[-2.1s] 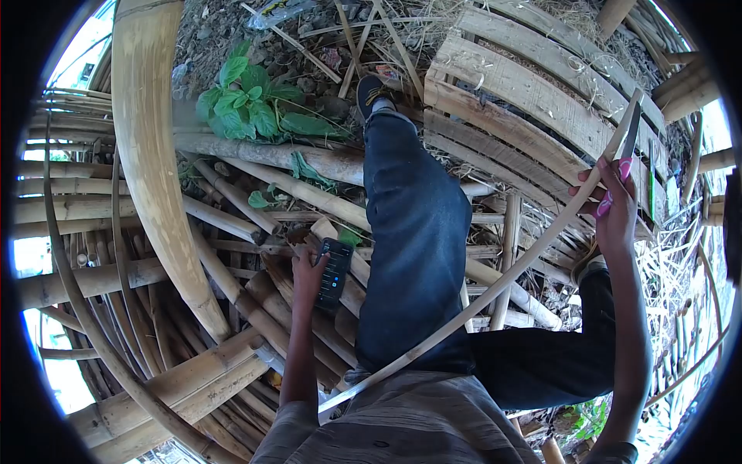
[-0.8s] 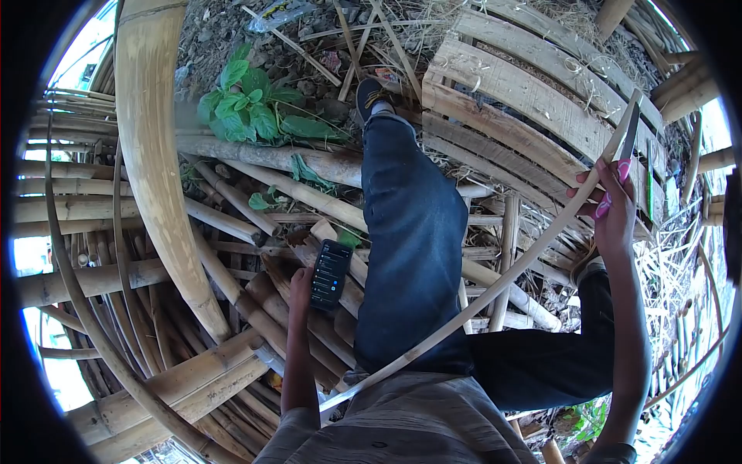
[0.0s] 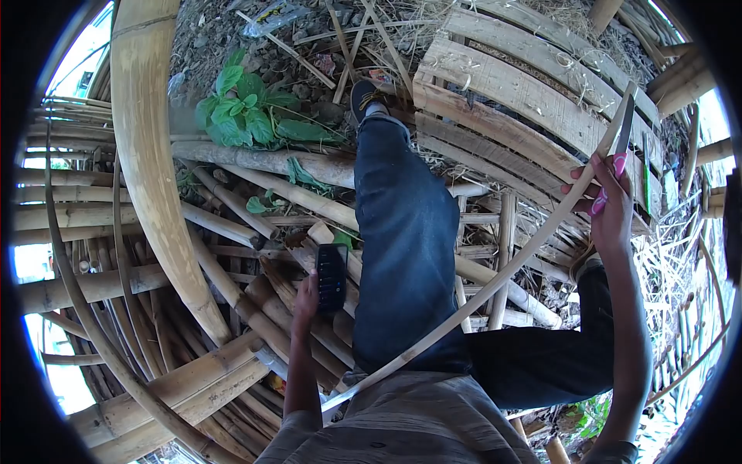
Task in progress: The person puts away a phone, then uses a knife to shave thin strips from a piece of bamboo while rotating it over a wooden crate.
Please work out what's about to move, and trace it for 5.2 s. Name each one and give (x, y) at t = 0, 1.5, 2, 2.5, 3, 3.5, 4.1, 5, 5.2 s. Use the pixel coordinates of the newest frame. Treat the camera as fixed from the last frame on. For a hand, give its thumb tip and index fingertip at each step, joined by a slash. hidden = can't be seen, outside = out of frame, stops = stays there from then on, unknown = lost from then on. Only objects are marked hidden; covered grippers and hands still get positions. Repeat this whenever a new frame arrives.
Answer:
black smartphone: (332, 278) (331, 299) (330, 325) hidden hidden hidden hidden hidden hidden
pink-handled knife: (620, 151) (620, 151) (626, 153) (654, 150) (555, 185) (640, 125) (626, 136) (602, 146) (630, 118)
long flat bamboo strip: (499, 282) (499, 283) (528, 250) (579, 183) (578, 173) (569, 196) (582, 194) (588, 188) (586, 196)
left hand: (314, 270)/(323, 279) (339, 315)/(318, 299) (302, 266)/(293, 259) (558, 213)/(562, 238) (557, 219)/(550, 235) (550, 230)/(542, 246) (560, 232)/(548, 250) (567, 227)/(557, 250) (565, 230)/(555, 254)
right hand: (599, 160)/(593, 157) (599, 161)/(592, 157) (605, 157)/(598, 161) (646, 152)/(635, 164) (588, 196)/(591, 199) (638, 141)/(636, 156) (631, 154)/(629, 155) (621, 154)/(622, 159) (640, 133)/(641, 145)

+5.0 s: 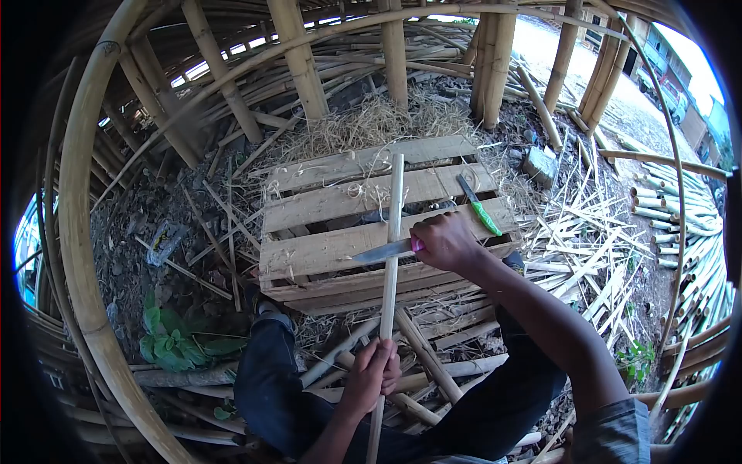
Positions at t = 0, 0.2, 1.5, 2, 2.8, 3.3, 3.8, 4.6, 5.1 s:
pink-handled knife: (398, 248) (415, 196) (438, 183) (384, 298) (385, 226) (417, 237) (426, 193) (441, 191) (387, 293)
long flat bamboo strip: (388, 302) (390, 308) (400, 308) (382, 308) (374, 310) (367, 320) (398, 331) (398, 325) (381, 325)
left hand: (386, 341)/(391, 359) (386, 344)/(392, 362) (390, 335)/(401, 301) (380, 327)/(403, 325) (367, 334)/(388, 348) (366, 327)/(382, 340) (397, 344)/(399, 352) (395, 338)/(410, 352) (373, 331)/(390, 351)
right hand: (417, 239)/(423, 239) (430, 199)/(440, 205) (424, 219)/(432, 235) (406, 284)/(411, 276) (378, 234)/(388, 251) (408, 247)/(421, 255) (427, 205)/(438, 218) (423, 217)/(425, 225) (406, 292)/(410, 286)

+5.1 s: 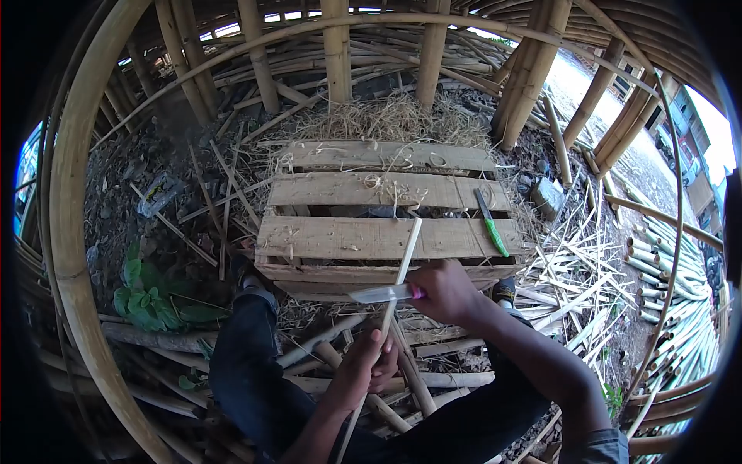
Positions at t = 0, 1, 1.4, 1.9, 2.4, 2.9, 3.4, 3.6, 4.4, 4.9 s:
pink-handled knife: (394, 292) (447, 205) (460, 201) (375, 311) (400, 283) (425, 263) (424, 246) (383, 300) (423, 240) (392, 293)
long flat bamboo strip: (386, 325) (388, 328) (396, 324) (376, 318) (382, 319) (392, 317) (392, 321) (382, 317) (397, 308) (389, 297)
left hand: (378, 330)/(390, 353) (374, 329)/(397, 346) (382, 331)/(403, 347) (379, 330)/(384, 345) (384, 333)/(387, 346) (391, 336)/(393, 350) (393, 334)/(395, 348) (382, 332)/(385, 345) (388, 336)/(401, 347) (379, 331)/(386, 346)
right hand: (414, 295)/(419, 289) (425, 240)/(429, 246) (432, 231)/(438, 236) (397, 311)/(404, 312) (411, 289)/(420, 291) (431, 270)/(438, 276) (436, 257)/(444, 264) (402, 302)/(410, 303) (406, 272)/(408, 279) (408, 304)/(415, 303)

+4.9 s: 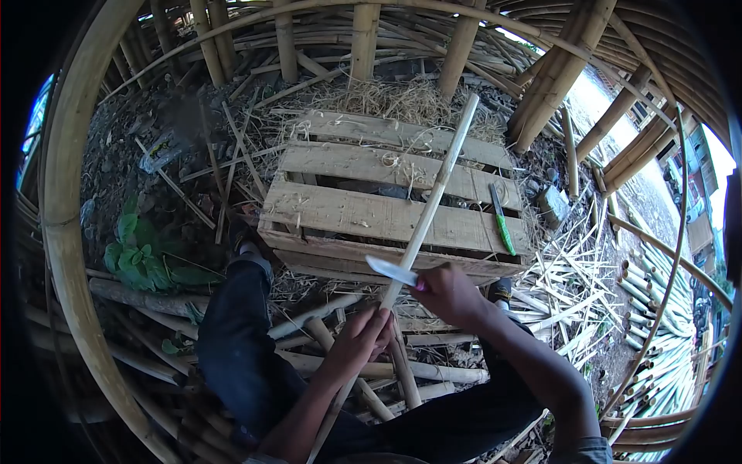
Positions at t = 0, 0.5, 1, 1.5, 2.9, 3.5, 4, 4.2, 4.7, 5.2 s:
pink-handled knife: (401, 275) (479, 230) (477, 212) (492, 204) (473, 203) (457, 234) (506, 194) (443, 245) (463, 235) (480, 212)
long flat bamboo strip: (399, 278) (413, 275) (416, 283) (423, 287) (443, 282) (440, 288) (443, 290) (427, 280) (434, 288) (438, 289)
left hand: (385, 312)/(389, 330) (392, 320)/(390, 332) (395, 324)/(393, 333) (402, 329)/(397, 337) (414, 345)/(408, 351) (399, 368)/(395, 381) (397, 378)/(393, 381) (392, 366)/(390, 380) (392, 373)/(388, 376) (387, 379)/(387, 386)
right hand: (416, 288)/(423, 288) (467, 236)/(474, 247) (469, 224)/(476, 237) (482, 214)/(488, 228) (496, 207)/(498, 214) (481, 238)/(485, 239) (505, 213)/(506, 220) (471, 246)/(475, 249) (479, 241)/(484, 244) (491, 227)/(492, 232)

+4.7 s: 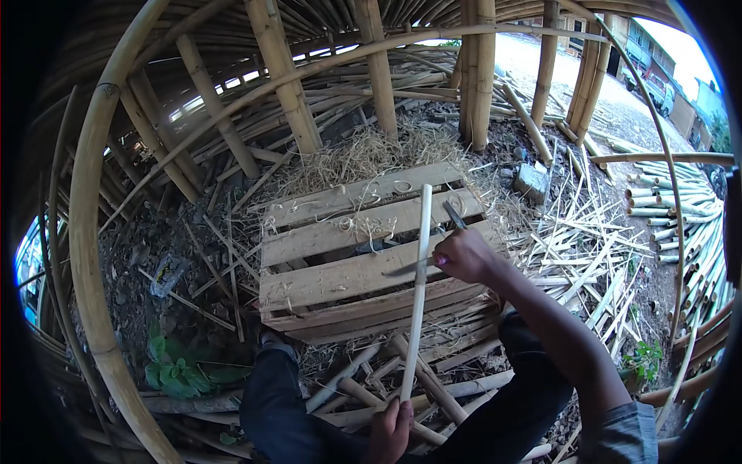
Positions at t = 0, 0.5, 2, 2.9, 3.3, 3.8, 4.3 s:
pink-handled knife: (420, 266) (430, 238) (472, 190) (398, 293) (463, 206) (385, 311) (430, 243)
long flat bamboo strip: (416, 319) (425, 317) (429, 314) (389, 340) (416, 348) (379, 339) (395, 343)
left hand: (403, 403)/(405, 406) (406, 409)/(411, 415) (401, 410)/(408, 413) (389, 361)/(394, 373) (397, 368)/(423, 383) (366, 358)/(385, 371) (380, 367)/(391, 380)
right hand: (436, 265)/(443, 264) (444, 246)/(450, 249) (450, 220)/(460, 220) (416, 286)/(420, 283) (456, 214)/(467, 223) (406, 312)/(412, 305) (425, 250)/(441, 257)

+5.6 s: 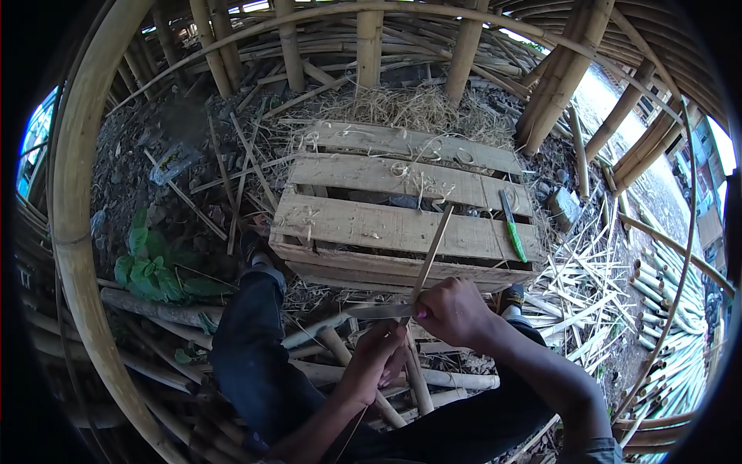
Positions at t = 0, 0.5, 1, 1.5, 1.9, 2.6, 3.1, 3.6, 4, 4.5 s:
pink-handled knife: (394, 311) (528, 209) (395, 312) (508, 212) (398, 311) (478, 251) (489, 214) (450, 271) (412, 324) (398, 318)
long flat bamboo strip: (405, 319) (437, 329) (400, 311) (430, 327) (405, 306) (401, 314) (441, 327) (405, 318) (410, 308) (400, 307)
left hand: (401, 329)/(402, 344) (419, 349)/(416, 369) (395, 328)/(397, 346) (418, 346)/(418, 358) (395, 328)/(397, 346) (393, 333)/(394, 349) (427, 357)/(421, 363) (406, 343)/(398, 354) (395, 338)/(401, 359) (396, 341)/(400, 359)
right hand: (421, 314)/(427, 312) (517, 220)/(520, 234) (424, 315)/(428, 312) (501, 224)/(507, 241) (424, 312)/(427, 310) (468, 257)/(475, 265) (477, 224)/(479, 234) (450, 278)/(469, 282) (424, 323)/(430, 318) (431, 286)/(434, 288)

